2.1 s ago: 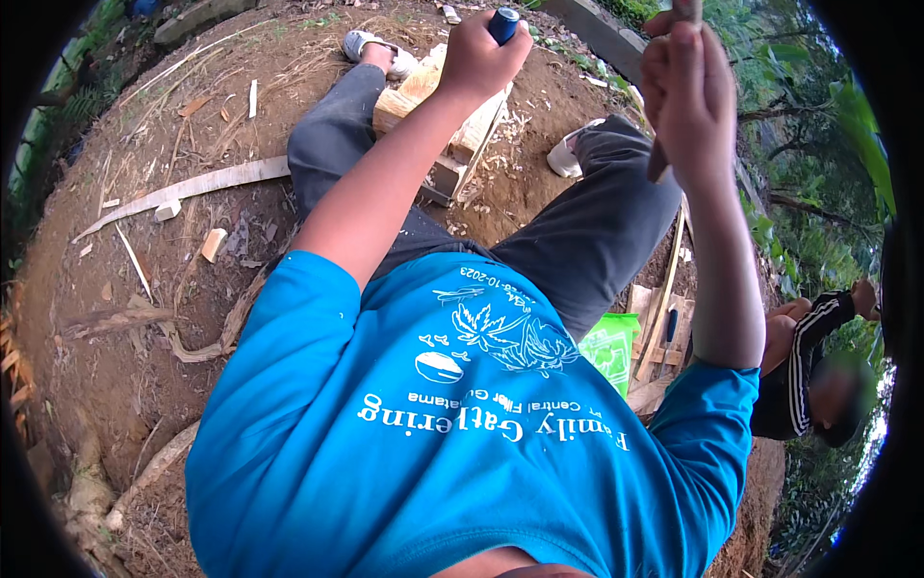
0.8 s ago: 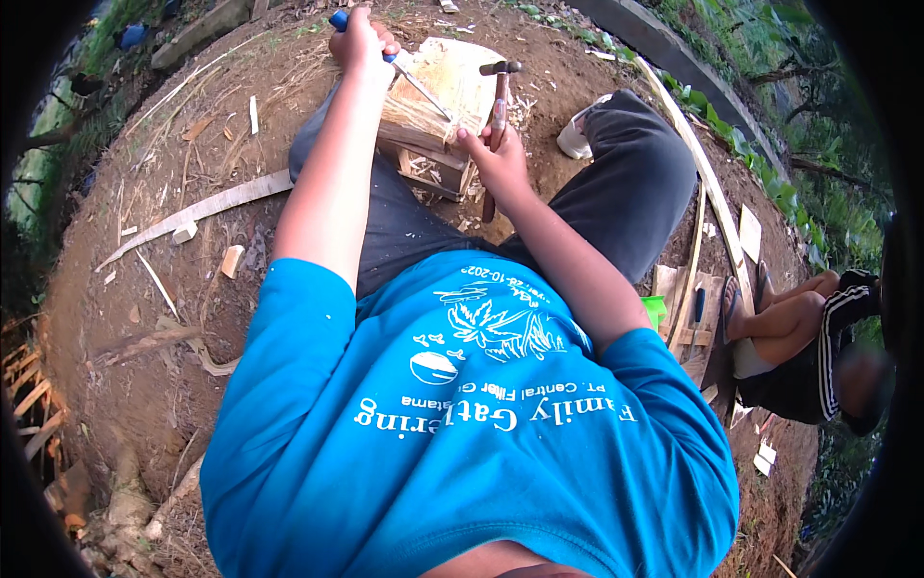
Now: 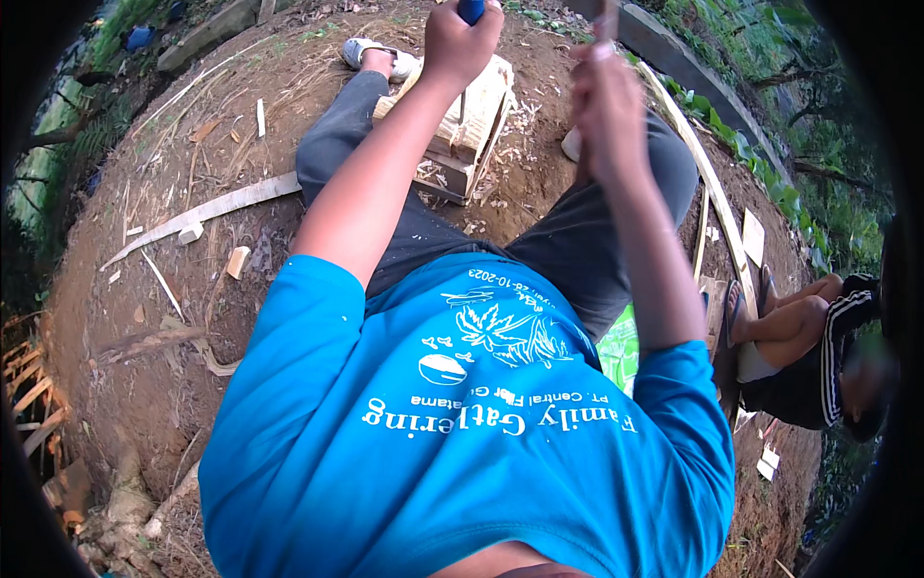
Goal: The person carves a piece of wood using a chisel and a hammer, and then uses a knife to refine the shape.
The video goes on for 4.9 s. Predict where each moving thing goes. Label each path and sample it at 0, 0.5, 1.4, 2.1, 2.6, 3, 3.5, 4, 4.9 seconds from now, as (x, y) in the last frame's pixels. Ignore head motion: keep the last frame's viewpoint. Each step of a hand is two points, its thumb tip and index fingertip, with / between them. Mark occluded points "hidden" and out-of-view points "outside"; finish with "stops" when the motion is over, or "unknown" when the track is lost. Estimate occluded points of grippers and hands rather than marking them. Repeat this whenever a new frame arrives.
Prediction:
blue-handled chisel: (469, 13) (491, 14) (471, 29) (424, 56) (404, 72) (420, 13) (446, 17) (455, 16) (510, 34)
wooden-handled hammer: (602, 43) (655, 1) (573, 89) (500, 121) (496, 124) (494, 125) (496, 125) (498, 127) (591, 62)
small carved wood block: (445, 130) (445, 130) (445, 130) (438, 127) (429, 127) (437, 130) (443, 131) (446, 134) (397, 119)
left hand: (491, 5)/(477, 33) (509, 13)/(496, 30) (496, 22)/(481, 44) outside/(404, 18) (392, 12)/(384, 33) outside/(444, 18) (473, 6)/(461, 29) outside/(468, 34) (541, 42)/(517, 47)
right hand: (589, 50)/(571, 70) (623, 5)/(599, 15) (532, 99)/(548, 114) (461, 152)/(487, 142) (462, 158)/(484, 145) (459, 158)/(484, 146) (461, 155)/(483, 146) (466, 152)/(486, 145) (638, 56)/(608, 69)

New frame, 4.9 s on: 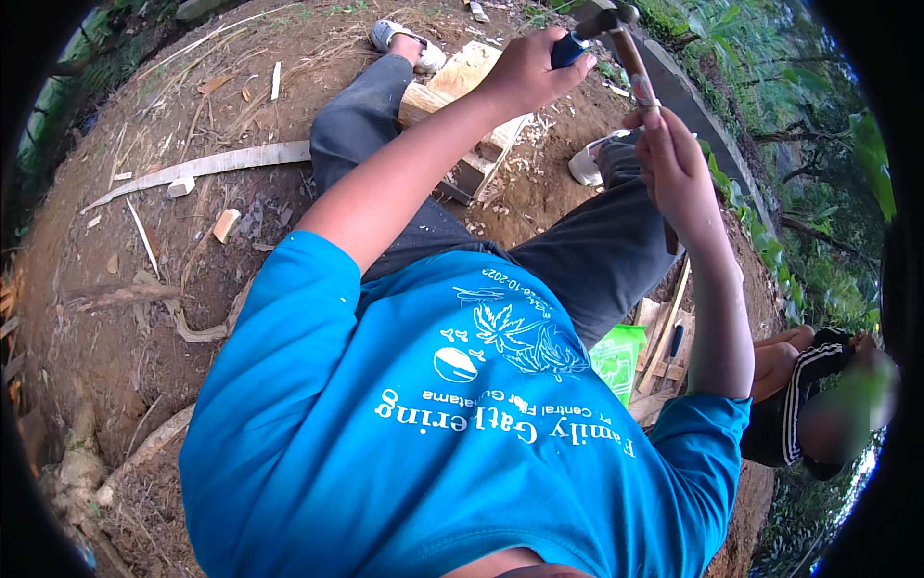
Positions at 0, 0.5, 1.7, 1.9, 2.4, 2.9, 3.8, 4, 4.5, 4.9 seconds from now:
blue-handled chisel: (567, 52) (600, 76) (519, 22) (527, 25) (554, 38) (596, 84) (499, 24) (517, 29) (546, 41) (603, 108)
wooden-handled hammer: (644, 98) (694, 128) (686, 113) (702, 81) (675, 68) (717, 119) (680, 157) (695, 130) (702, 57) (646, 129)
left hand: (596, 67)/(569, 65) (620, 95)/(591, 86) (549, 18)/(526, 41) (553, 19)/(531, 39) (579, 43)/(555, 54) (613, 101)/(594, 93) (533, 14)/(518, 28) (544, 22)/(524, 46) (575, 49)/(554, 60) (612, 123)/(600, 111)
right hand: (688, 105)/(656, 108) (695, 141)/(664, 140) (693, 132)/(655, 129) (715, 102)/(669, 95) (666, 93)/(637, 103) (689, 143)/(661, 143) (682, 175)/(650, 169) (701, 151)/(661, 144) (682, 88)/(643, 94) (668, 155)/(644, 158)

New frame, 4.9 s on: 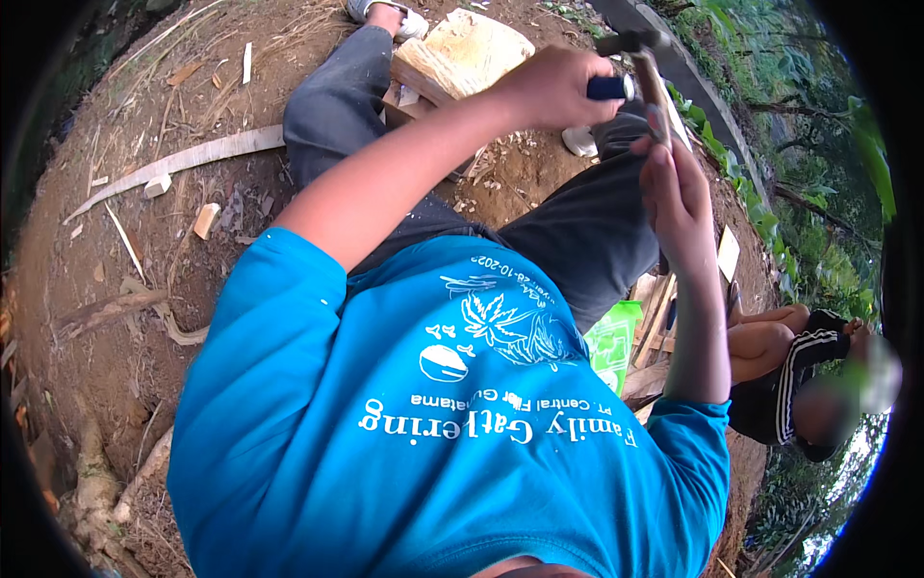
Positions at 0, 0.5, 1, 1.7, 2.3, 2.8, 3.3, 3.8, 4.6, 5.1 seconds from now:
blue-handled chisel: (606, 88) (490, 45) (359, 68) (403, 92) (366, 154) (395, 60) (436, 38) (449, 28) (526, 17) (542, 22)
wooden-handled hammer: (657, 118) (627, 125) (504, 79) (508, 84) (488, 89) (525, 106) (627, 116) (695, 351) (779, 225) (747, 210)
small carved wood block: (427, 72) (427, 72) (454, 78) (463, 82) (433, 83) (463, 95) (499, 97) stops
left hand: (616, 106)/(603, 91) outside/(504, 1) (320, 0)/(322, 44) (449, 62)/(433, 86) (418, 133)/(402, 151) (453, 42)/(437, 67) (488, 28)/(470, 51) (491, 23)/(473, 51) (565, 32)/(543, 46) (580, 45)/(558, 53)
right hand: (680, 149)/(653, 149) (596, 125)/(597, 132) (470, 120)/(499, 102) (470, 121)/(499, 107) (453, 122)/(481, 106) (485, 114)/(507, 110) (585, 121)/(579, 118) (825, 317)/(803, 343) (778, 271)/(753, 215) (737, 226)/(715, 198)

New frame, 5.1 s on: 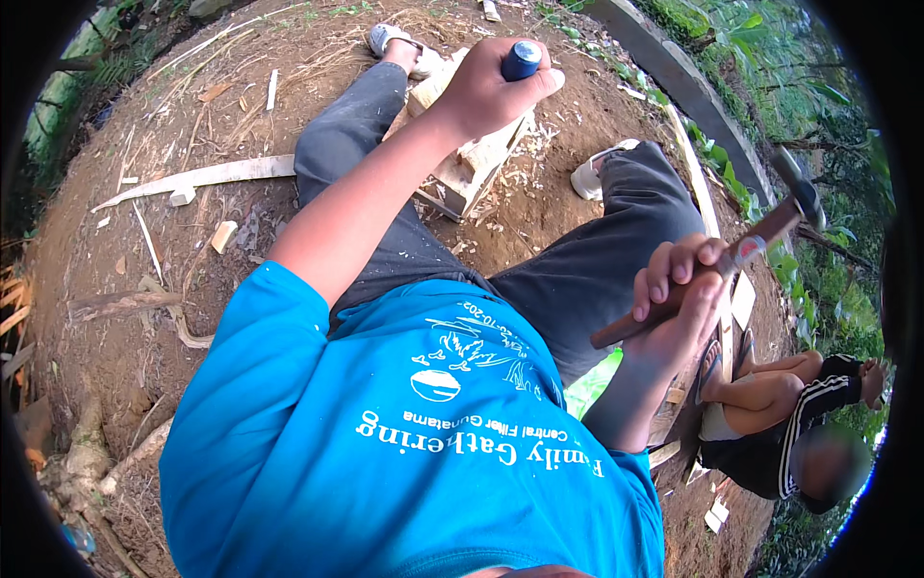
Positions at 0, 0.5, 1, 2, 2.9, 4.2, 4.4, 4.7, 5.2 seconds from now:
blue-handled chisel: (520, 62) (538, 64) (540, 60) (436, 43) (610, 224) (631, 194) (578, 142) (518, 98) (481, 54)
wooden-handled hammer: (733, 257) (635, 107) (618, 110) (626, 146) (641, 94) (632, 158) (588, 103) (518, 63) (636, 142)
left hand: (559, 84)/(538, 93) (571, 79)/(549, 92) (568, 78)/(548, 89) outside/(397, 14) (606, 423)/(616, 213) (236, 172)/(254, 165) (268, 156)/(261, 125) (525, 131)/(525, 76) (493, 63)/(486, 15)
right hand: (718, 277)/(699, 244) (654, 140)/(632, 125) (632, 139)/(616, 136) (623, 166)/(598, 170) (560, 179)/(561, 162) (571, 170)/(586, 167) (513, 136)/(531, 138) (466, 106)/(480, 88) (590, 144)/(608, 147)

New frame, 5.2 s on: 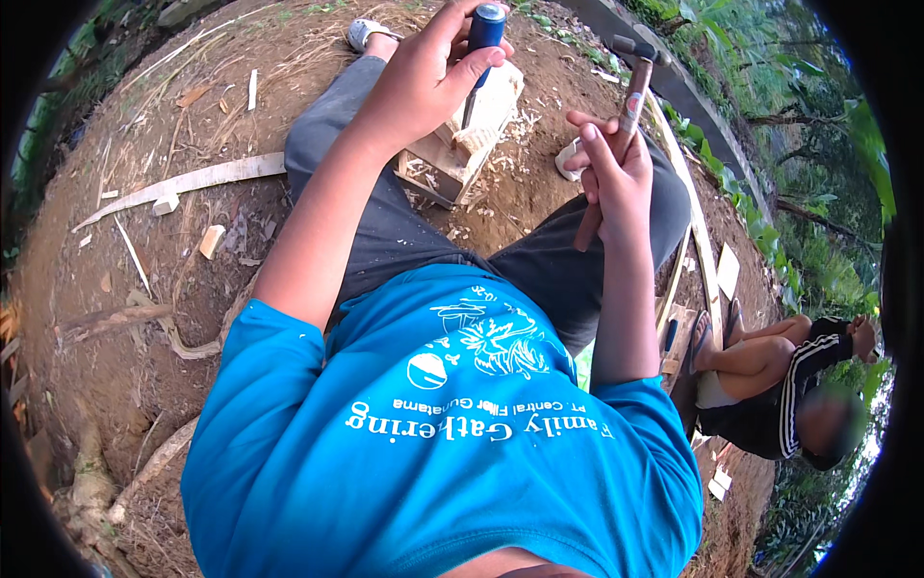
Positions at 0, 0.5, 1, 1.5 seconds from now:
blue-handled chisel: (482, 43) (504, 48) (518, 56) (512, 49)
wooden-handled hammer: (627, 123) (632, 146) (626, 98) (605, 87)
left hand: (494, 52)/(486, 6) (515, 73)/(514, 31) (524, 82)/(521, 50) (515, 76)/(514, 50)
right hand: (584, 126)/(600, 128) (595, 160)/(603, 160) (647, 128)/(619, 116) (620, 111)/(612, 113)

